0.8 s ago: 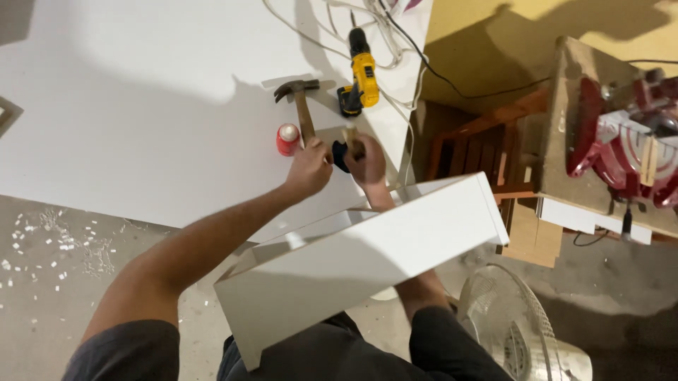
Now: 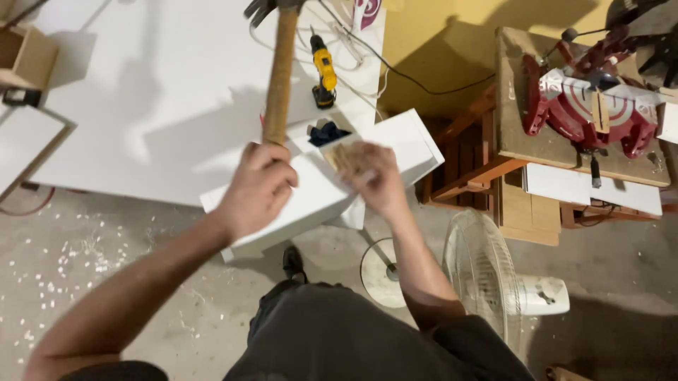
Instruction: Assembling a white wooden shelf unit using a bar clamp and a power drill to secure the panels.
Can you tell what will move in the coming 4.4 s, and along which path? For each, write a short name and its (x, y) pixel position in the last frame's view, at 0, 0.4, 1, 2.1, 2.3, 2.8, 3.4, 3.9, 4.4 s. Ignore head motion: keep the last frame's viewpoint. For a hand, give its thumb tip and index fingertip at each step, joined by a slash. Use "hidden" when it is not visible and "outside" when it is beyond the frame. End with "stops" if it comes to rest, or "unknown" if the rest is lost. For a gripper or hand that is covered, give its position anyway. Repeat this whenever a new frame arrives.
claw hammer with wooden handle: (281, 74) (390, 134) (417, 179) (413, 182) (428, 201) (419, 204) (402, 176) (431, 194) (436, 193)
small wooden block: (344, 161) (347, 173) (347, 156) (355, 166) (356, 171) (357, 170) (351, 149) (359, 175) (358, 174)
left hand: (290, 183)/(293, 187) (371, 214)/(348, 171) (348, 177)/(330, 139) (359, 181)/(340, 151) (361, 193)/(343, 159) (364, 192)/(342, 160) (355, 168)/(334, 140) (363, 197)/(346, 163) (364, 195)/(345, 159)
right hand: (336, 172)/(340, 160) (387, 79)/(373, 85) (405, 182)/(410, 174) (397, 190)/(412, 186) (412, 204)/(427, 203) (402, 214)/(418, 206) (382, 181)/(397, 176) (416, 205)/(433, 203) (425, 200)/(432, 204)

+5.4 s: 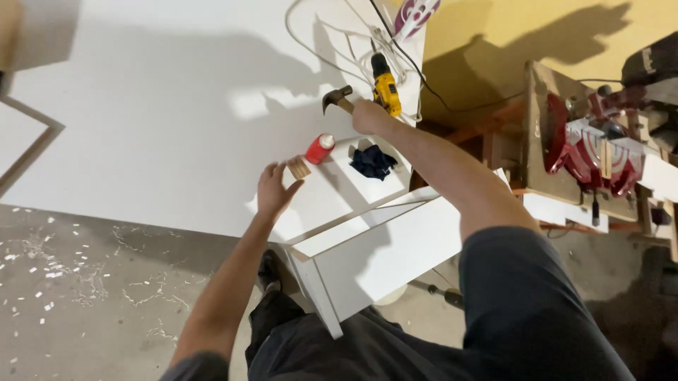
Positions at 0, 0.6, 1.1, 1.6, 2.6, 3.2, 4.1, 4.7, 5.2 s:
claw hammer with wooden handle: (366, 116) (347, 139) stops
white wooden shelf unit: (392, 243) (379, 253) (405, 271) (363, 231) (66, 272) (49, 97) outside outside outside
left hand: (303, 185)/(288, 169) (272, 241)/(294, 256) (211, 209)/(210, 222) (127, 339)/(158, 282) outside outside outside outside outside
right hand: (356, 120)/(361, 116) (339, 150)/(348, 152) (430, 221)/(448, 227) (479, 148)/(494, 159) (215, 199)/(197, 180) (211, 66)/(196, 80) (243, 12)/(225, 8) (244, 17)/(242, 7) (235, 94)/(240, 85)

